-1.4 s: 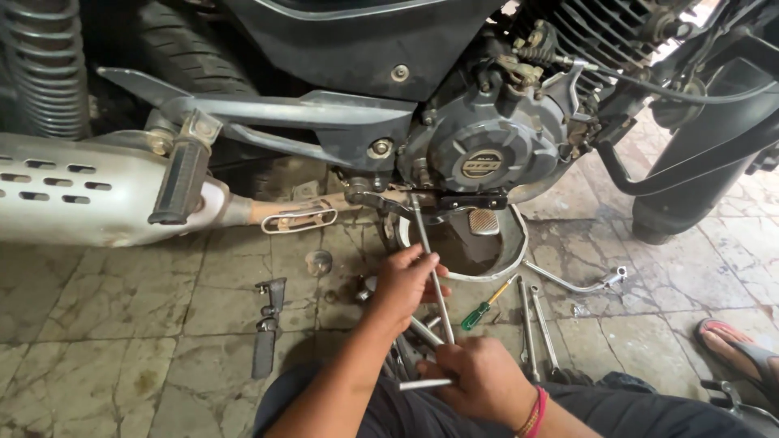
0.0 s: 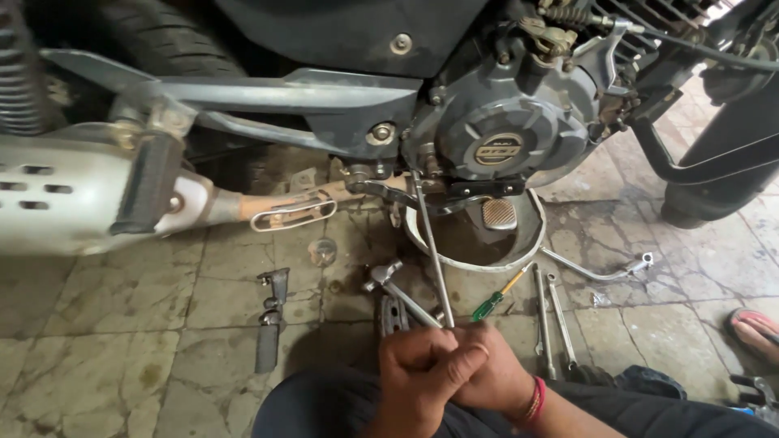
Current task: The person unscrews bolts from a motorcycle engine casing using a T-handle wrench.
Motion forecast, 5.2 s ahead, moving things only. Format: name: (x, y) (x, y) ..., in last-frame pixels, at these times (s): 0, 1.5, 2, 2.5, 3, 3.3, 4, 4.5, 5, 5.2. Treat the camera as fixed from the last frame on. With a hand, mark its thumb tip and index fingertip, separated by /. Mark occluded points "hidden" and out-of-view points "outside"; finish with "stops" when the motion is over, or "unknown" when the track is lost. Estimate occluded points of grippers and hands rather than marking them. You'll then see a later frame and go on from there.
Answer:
steel T-handle wrench: (438, 277) (595, 351) (683, 245) (698, 241) (697, 247) (696, 241) (702, 239) (687, 245) (697, 247) (682, 247)
left hand: (475, 360)/(455, 373) (623, 293)/(548, 251) (656, 205)/(655, 197) (733, 255)/(722, 282) (723, 253)/(723, 284) (715, 240)/(715, 268) (698, 223)/(698, 252) (685, 220)/(681, 246) (687, 217)/(684, 242) (690, 214)/(686, 239)
right hand: (432, 377)/(439, 364) (638, 422)/(640, 384) (721, 312)/(726, 277) (745, 282)/(697, 284) outside/(760, 313) (717, 392)/(686, 351) (723, 374)/(698, 339) (681, 388)/(645, 342) (768, 374)/(737, 324) (697, 369)/(658, 346)

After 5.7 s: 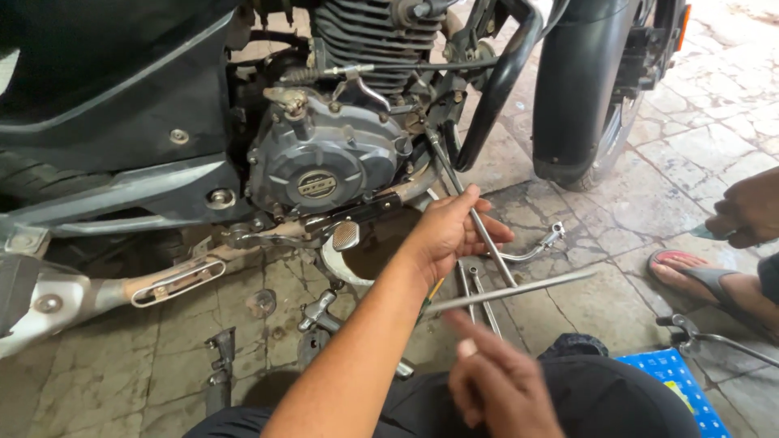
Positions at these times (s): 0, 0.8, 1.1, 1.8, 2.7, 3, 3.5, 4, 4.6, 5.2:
steel T-handle wrench: (477, 221) (470, 222) (472, 218) (473, 223) (463, 229) (478, 231) (447, 228) (461, 225) (475, 219) (474, 231)
left hand: (470, 186)/(486, 206) (459, 178)/(475, 197) (459, 175)/(474, 195) (464, 173)/(474, 189) (456, 181)/(465, 191) (493, 247)/(502, 267) (466, 243)/(481, 261) (476, 231)/(494, 257) (508, 291)/(498, 306) (481, 260)/(476, 276)
right hand: (473, 345)/(457, 313) (497, 337)/(474, 302) (475, 341)/(465, 316) (483, 328)/(467, 311) (506, 299)/(479, 319) (521, 291)/(510, 306) (481, 305)/(485, 313) (496, 261)/(469, 266) (527, 237)/(474, 231) (514, 260)/(474, 249)

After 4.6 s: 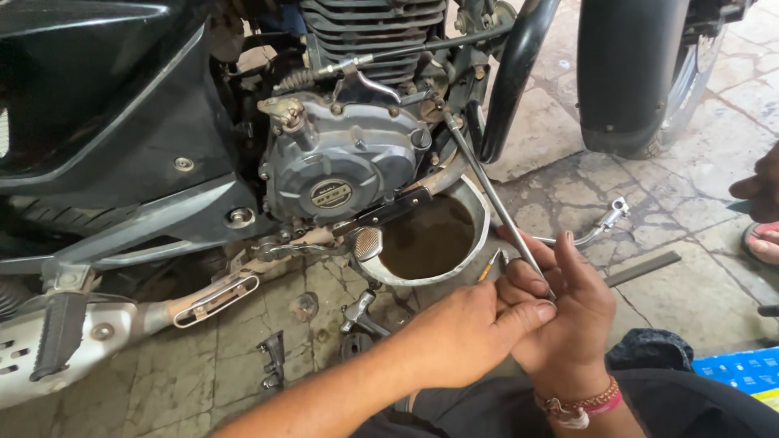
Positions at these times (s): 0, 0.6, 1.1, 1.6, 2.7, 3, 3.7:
steel T-handle wrench: (504, 217) (503, 231) (493, 206) (494, 186) (493, 212) (497, 207) (491, 206)
left hand: (546, 311)/(536, 321) (511, 271)/(509, 282) (487, 194)/(507, 204) (483, 170)/(506, 180) (510, 205)/(522, 231) (527, 220)/(547, 245) (526, 215)/(540, 244)
right hand: (573, 235)/(505, 229) (554, 268)/(504, 252) (518, 268)/(498, 233) (528, 244)/(510, 211) (530, 336)/(575, 294) (571, 278)/(527, 293) (511, 349)/(512, 334)

